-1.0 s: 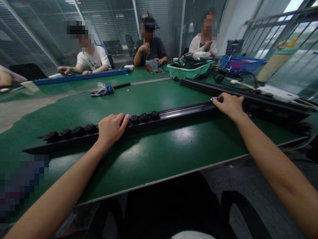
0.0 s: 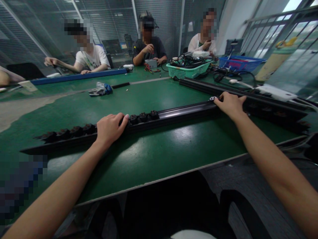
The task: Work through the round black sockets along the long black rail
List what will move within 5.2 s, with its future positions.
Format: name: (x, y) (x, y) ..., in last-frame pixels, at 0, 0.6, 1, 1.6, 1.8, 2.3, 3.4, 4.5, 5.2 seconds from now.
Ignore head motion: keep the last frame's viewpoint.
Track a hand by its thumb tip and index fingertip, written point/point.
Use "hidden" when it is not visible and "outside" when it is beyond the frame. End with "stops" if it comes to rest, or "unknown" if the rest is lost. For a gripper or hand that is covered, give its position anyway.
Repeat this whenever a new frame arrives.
round black socket: (221, 99) (223, 99) (224, 99) (224, 99) (225, 98) (227, 98) (226, 98) (229, 97) (229, 98)
right hand: (214, 99)/(218, 100) (216, 99)/(221, 100) (216, 100)/(221, 100) (216, 101)/(220, 100) (216, 101)/(221, 100) (218, 100)/(224, 98) (219, 100)/(223, 98) (222, 100)/(228, 96) (220, 102)/(226, 97)

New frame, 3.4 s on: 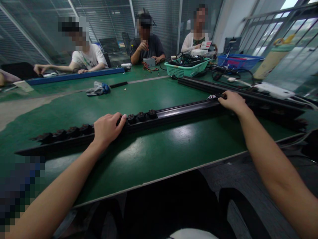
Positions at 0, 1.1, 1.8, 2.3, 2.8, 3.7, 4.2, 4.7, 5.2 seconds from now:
round black socket: (224, 97) (227, 95) (227, 96) (228, 95) (230, 96) (237, 94) (253, 90) (242, 103) (240, 114)
right hand: (218, 98)/(221, 96) (221, 99)/(226, 94) (219, 101)/(224, 96) (219, 100)/(224, 95) (221, 99)/(226, 95) (226, 98)/(233, 94) (239, 92)/(247, 90) (236, 100)/(237, 100) (243, 90)/(243, 94)

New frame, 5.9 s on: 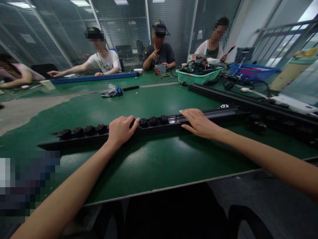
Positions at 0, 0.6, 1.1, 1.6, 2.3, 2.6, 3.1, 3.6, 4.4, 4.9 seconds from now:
round black socket: (164, 119) (164, 119) (165, 120) (165, 120) (166, 119) (167, 119) (170, 119) (170, 118) (172, 117) (173, 116)
right hand: (182, 126)/(177, 114) (159, 122)/(159, 119) (161, 122)/(160, 119) (161, 121)/(161, 119) (163, 120)/(162, 119) (164, 120)/(164, 118) (165, 120)/(166, 118) (166, 119)/(167, 118) (166, 119)/(169, 117) (166, 120)/(170, 117)

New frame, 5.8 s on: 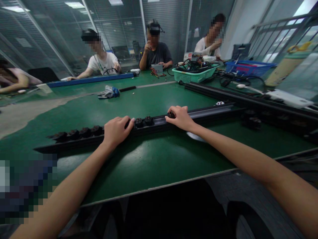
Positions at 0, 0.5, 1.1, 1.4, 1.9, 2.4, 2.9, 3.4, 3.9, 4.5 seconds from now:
round black socket: (171, 115) (172, 115) (171, 115) (171, 115) (173, 115) (175, 114) (176, 115) stops
right hand: (165, 118)/(169, 116) (166, 117)/(170, 115) (167, 117)/(169, 117) (166, 117)/(168, 116) (167, 119)/(170, 116) (170, 117)/(173, 116) (170, 117)/(172, 115) (171, 117)/(173, 116) (171, 117)/(174, 115) (171, 116)/(175, 115)

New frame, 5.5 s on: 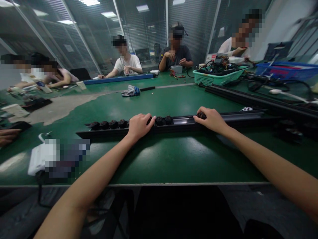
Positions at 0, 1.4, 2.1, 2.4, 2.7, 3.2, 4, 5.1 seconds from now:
row of round black sockets: (128, 123) (128, 123) (128, 123) (128, 123) (133, 122) (132, 122) (137, 122) (157, 120)
left hand: (155, 117)/(150, 121) (155, 117)/(150, 121) (143, 108)/(139, 112) (116, 103)/(108, 111) (113, 103)/(105, 113) (113, 103)/(107, 114) (117, 106)/(113, 117) (131, 104)/(125, 113)
right hand: (193, 117)/(198, 117) (198, 116)/(200, 116) (198, 116)/(200, 116) (198, 116)/(200, 116) (198, 116)/(200, 116) (198, 116)/(200, 116) (197, 116)/(201, 115) (200, 116)/(203, 115)

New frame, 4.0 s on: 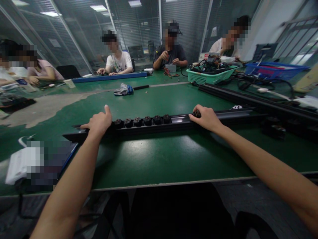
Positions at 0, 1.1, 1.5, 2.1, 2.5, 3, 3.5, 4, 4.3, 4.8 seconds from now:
round black socket: (197, 114) (199, 113) (202, 113) (202, 113) (203, 114) (203, 113) (203, 113) (205, 112) (205, 112) (208, 112)
row of round black sockets: (129, 123) (150, 120) stops
left hand: (108, 106)/(104, 118) (122, 104)/(117, 114) (123, 105)/(116, 116) (147, 116)/(141, 120) stops
right hand: (190, 115)/(194, 114) (193, 115)/(195, 115) (196, 115)/(199, 114) (196, 115)/(199, 114) (196, 114)/(200, 114) (196, 114)/(200, 114) (196, 114)/(200, 114) (198, 114)/(202, 114) stops

